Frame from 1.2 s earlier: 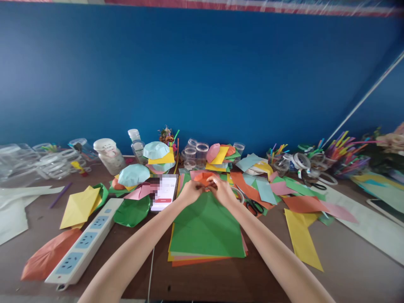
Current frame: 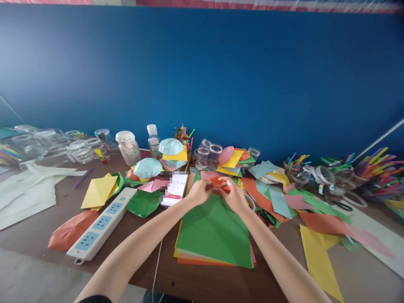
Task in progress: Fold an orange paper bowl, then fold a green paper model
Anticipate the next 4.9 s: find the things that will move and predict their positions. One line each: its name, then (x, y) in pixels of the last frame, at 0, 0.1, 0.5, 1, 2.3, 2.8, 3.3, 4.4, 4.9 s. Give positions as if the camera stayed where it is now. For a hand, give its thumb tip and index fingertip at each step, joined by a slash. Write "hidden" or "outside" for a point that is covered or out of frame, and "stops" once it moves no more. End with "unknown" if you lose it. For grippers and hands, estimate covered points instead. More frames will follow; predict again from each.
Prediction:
left hand: (215, 188)/(214, 191) (215, 188)/(213, 191) (214, 187)/(213, 184) (215, 190)/(213, 191) (216, 192)/(215, 191) (215, 192)/(214, 192) (216, 192)/(214, 193) (216, 197)/(213, 201) (218, 203)/(217, 204)

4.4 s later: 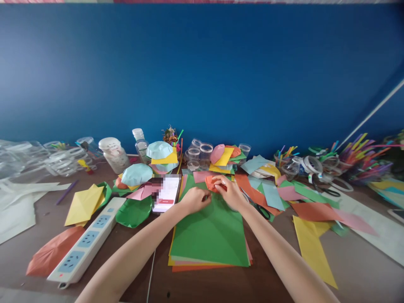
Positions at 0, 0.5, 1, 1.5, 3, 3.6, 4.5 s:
small white tape backing scrap: hidden hidden hidden (220, 220) (227, 237) stops
left hand: (209, 198)/(206, 202) (212, 203)/(211, 205) (225, 225)/(228, 225) (217, 214)/(213, 214) (208, 193)/(209, 188) (206, 194)/(206, 194) (205, 202)/(205, 202)
right hand: (217, 186)/(212, 179) (217, 187)/(212, 180) (217, 186)/(213, 180) (216, 187)/(212, 181) (213, 190)/(210, 182) (213, 196)/(212, 186) (215, 204)/(209, 199)

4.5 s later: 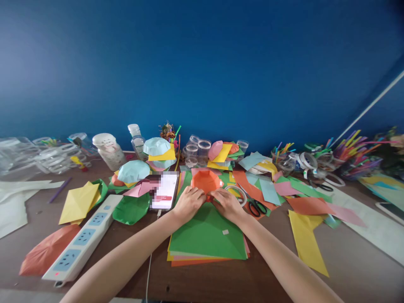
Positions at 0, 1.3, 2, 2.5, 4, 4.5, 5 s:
left hand: (204, 198)/(204, 199) (201, 200)/(202, 201) (199, 199)/(202, 201) (199, 199)/(202, 200) (204, 209)/(207, 205) stops

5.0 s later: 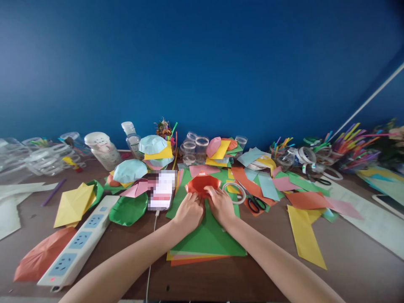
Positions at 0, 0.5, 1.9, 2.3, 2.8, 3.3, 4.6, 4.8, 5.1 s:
left hand: (203, 206)/(203, 202) (203, 208)/(202, 204) (203, 201)/(208, 194) (204, 197)/(203, 197) (203, 199)/(204, 199) stops
right hand: (211, 196)/(204, 189) (209, 202)/(203, 194) (217, 188)/(219, 180) (209, 197)/(210, 189) (211, 200)/(207, 191) (211, 201)/(207, 191) (210, 199)/(208, 190) (210, 201)/(207, 191) (209, 202)/(205, 191)

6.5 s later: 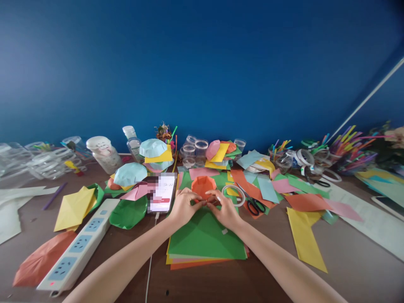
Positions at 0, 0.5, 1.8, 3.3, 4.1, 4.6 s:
orange paper bowl: (204, 188) (202, 187) (192, 191) (193, 194) (194, 194) (193, 189)
right hand: (209, 203)/(206, 194) (208, 200)/(210, 190) (209, 200)/(209, 193) (209, 198)/(210, 193) (210, 199)/(210, 193) (216, 193)/(216, 190)

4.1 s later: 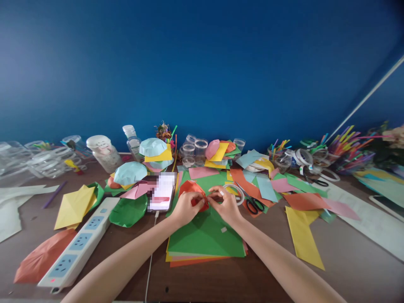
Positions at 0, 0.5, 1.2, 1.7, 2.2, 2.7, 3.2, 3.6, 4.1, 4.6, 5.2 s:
orange paper bowl: (193, 193) (193, 188) (198, 187) (203, 186) (201, 185) (202, 184) (205, 185) (206, 186) (207, 190) (208, 194) (207, 194)
left hand: (205, 200)/(206, 204) (200, 198)/(200, 201) (203, 199)/(203, 202) (200, 197)/(204, 196) (200, 199)/(205, 195) (197, 197)/(202, 194) (201, 201)/(202, 201) (197, 205)/(201, 204) (201, 201)/(200, 202) (203, 213)/(202, 213) (204, 214)/(203, 212)
right hand: (209, 198)/(209, 192) (216, 192)/(215, 189) (208, 199)/(209, 189) (210, 195)/(212, 187) (211, 193)/(213, 187) (215, 196)/(212, 188) (211, 201)/(204, 197) (208, 206)/(204, 200) (208, 202)/(204, 195) (207, 202)/(205, 198) (208, 202)/(206, 199)

